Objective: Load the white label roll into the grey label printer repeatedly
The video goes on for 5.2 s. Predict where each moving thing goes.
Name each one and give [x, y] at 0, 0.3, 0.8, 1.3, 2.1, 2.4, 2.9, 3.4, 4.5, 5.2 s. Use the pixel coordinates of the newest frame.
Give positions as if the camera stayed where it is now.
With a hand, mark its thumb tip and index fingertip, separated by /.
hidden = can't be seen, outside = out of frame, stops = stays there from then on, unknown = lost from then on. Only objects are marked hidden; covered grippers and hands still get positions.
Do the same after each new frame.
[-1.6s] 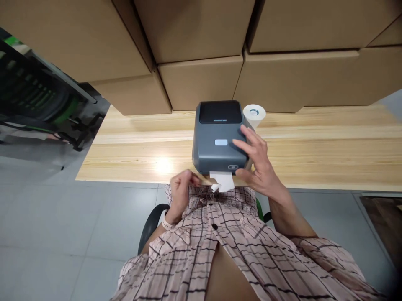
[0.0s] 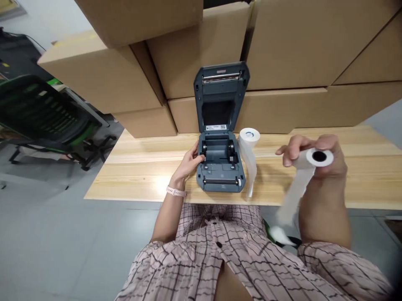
grey label printer: [220, 132] [220, 133] [220, 133] [220, 131] [221, 130] [220, 130] [219, 130] [220, 130] hidden [221, 156]
large white label roll: [249, 139] [249, 139] [249, 139] [249, 120] [218, 151] stops
small white paper roll: [316, 159] [273, 156] [264, 158] stops
left hand: [207, 155]/[204, 137] [207, 155]/[203, 137] [205, 156]/[207, 139] [205, 156]/[208, 139] [205, 156]/[208, 138] [205, 156]/[206, 138] [204, 154]/[203, 138] [205, 154]/[202, 139] [186, 142]/[191, 137] [203, 164]/[189, 148]
right hand: [303, 166]/[298, 150] [268, 163]/[273, 153] [255, 150]/[253, 124] [241, 131]/[233, 119] [214, 162]/[208, 147] [210, 162]/[207, 148] [210, 197]/[209, 173] [212, 199]/[209, 178] unknown

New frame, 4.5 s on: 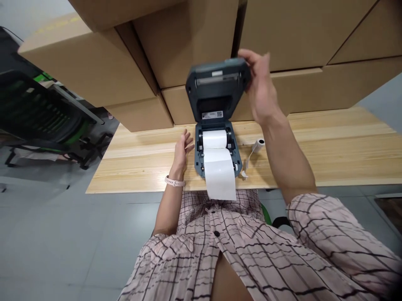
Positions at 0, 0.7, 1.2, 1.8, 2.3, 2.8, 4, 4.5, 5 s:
grey label printer: hidden [217, 143] [216, 143] [216, 144] [216, 144] [216, 144] [215, 117] stops
large white label roll: [215, 140] [215, 140] [215, 140] [215, 140] [215, 140] [215, 140] [215, 140] [214, 139] [224, 130]
left hand: [182, 132]/[187, 128] [200, 152]/[186, 137] [201, 154]/[184, 139] [194, 170]/[187, 163] [225, 195]/[222, 205] [208, 180]/[204, 193] [206, 144]/[200, 125] [203, 146]/[189, 126] [203, 145]/[184, 125]

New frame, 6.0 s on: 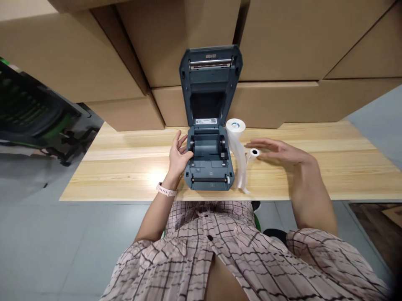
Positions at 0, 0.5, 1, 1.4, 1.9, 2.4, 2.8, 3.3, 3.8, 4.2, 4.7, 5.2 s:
grey label printer: [209, 124] [210, 124] [209, 124] [209, 123] [208, 124] [208, 124] [208, 125] [211, 133] [210, 155] stops
small white paper roll: [254, 154] [279, 167] [205, 156] [205, 157] [206, 157] stops
left hand: [195, 152]/[180, 131] [194, 153]/[183, 133] [193, 154]/[185, 134] [193, 154]/[186, 136] [194, 153]/[188, 137] [197, 152]/[189, 137] [179, 92]/[165, 69] [195, 102]/[191, 87] [192, 195]/[202, 178] [190, 192]/[199, 181] [191, 202]/[199, 201] [219, 194]/[214, 209]
right hand: [257, 147]/[248, 137] [276, 175]/[250, 164] [205, 160]/[199, 153] [204, 165]/[199, 158] [203, 176]/[200, 172] [205, 178]/[201, 172] [206, 180]/[202, 174] [209, 186]/[203, 183] [221, 209]/[221, 202] [233, 191]/[218, 167] [232, 184]/[216, 170] [226, 182]/[213, 165]

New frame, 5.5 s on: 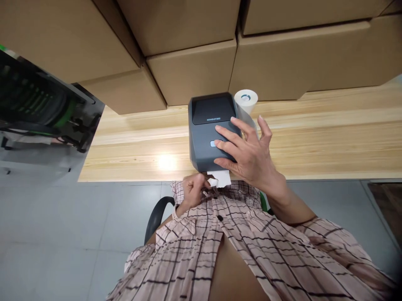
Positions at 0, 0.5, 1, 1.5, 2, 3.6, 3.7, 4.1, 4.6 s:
grey label printer: [214, 133] [217, 124] [214, 101] [214, 99] [215, 101] [216, 103] [217, 103] [217, 99] [217, 100]
large white label roll: [246, 102] [246, 102] [246, 102] [246, 102] [246, 102] hidden hidden [212, 125] [209, 125]
small white paper roll: [213, 137] [213, 137] [213, 137] [212, 134] [218, 139] hidden [270, 123] stops
left hand: [202, 173]/[205, 190] [186, 125]/[185, 123] [202, 130]/[193, 111] [202, 131]/[193, 111] [195, 133]/[187, 109] [196, 133]/[191, 110] [196, 133]/[190, 108] [196, 134]/[187, 109] [197, 133]/[191, 109]
right hand: [213, 160]/[213, 146] [241, 135]/[236, 74] outside [205, 129]/[206, 133] [223, 142]/[210, 133] unknown

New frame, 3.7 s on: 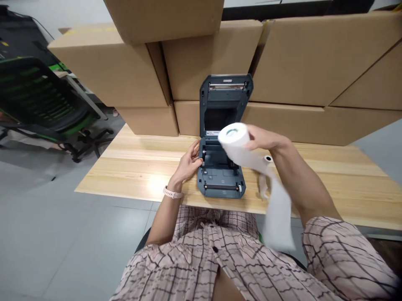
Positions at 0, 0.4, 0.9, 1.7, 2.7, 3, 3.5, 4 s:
grey label printer: [222, 138] [223, 135] [222, 135] [222, 137] [222, 135] [227, 147] [224, 162] [222, 162]
left hand: [204, 160]/[201, 139] [204, 160]/[198, 139] [205, 159]/[202, 139] [207, 159]/[206, 143] [229, 214]/[240, 196] [226, 219]/[237, 213] [205, 175]/[195, 156] [210, 177]/[196, 155]

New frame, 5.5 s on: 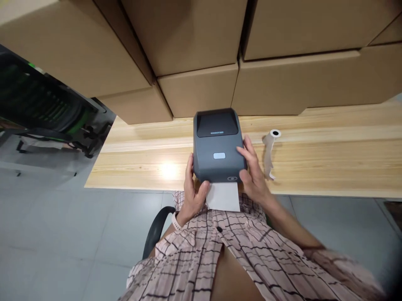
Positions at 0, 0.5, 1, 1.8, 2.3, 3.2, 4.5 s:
grey label printer: [218, 146] [220, 138] [218, 110] stops
large white label roll: [215, 138] [215, 138] [215, 138] [215, 137] [271, 106] [247, 115] [247, 115]
small white paper roll: [274, 135] [274, 135] [274, 135] [274, 135] [274, 135] [273, 135] [215, 148]
left hand: [206, 179]/[191, 156] [186, 164]/[188, 138] [206, 145]/[198, 116] [199, 145]/[200, 125] stops
right hand: [235, 170]/[231, 149] [260, 160]/[252, 128] [227, 63]/[246, 23] [213, 148]/[202, 124] [263, 118]/[260, 74] [271, 146]/[263, 134] [215, 188]/[204, 173]

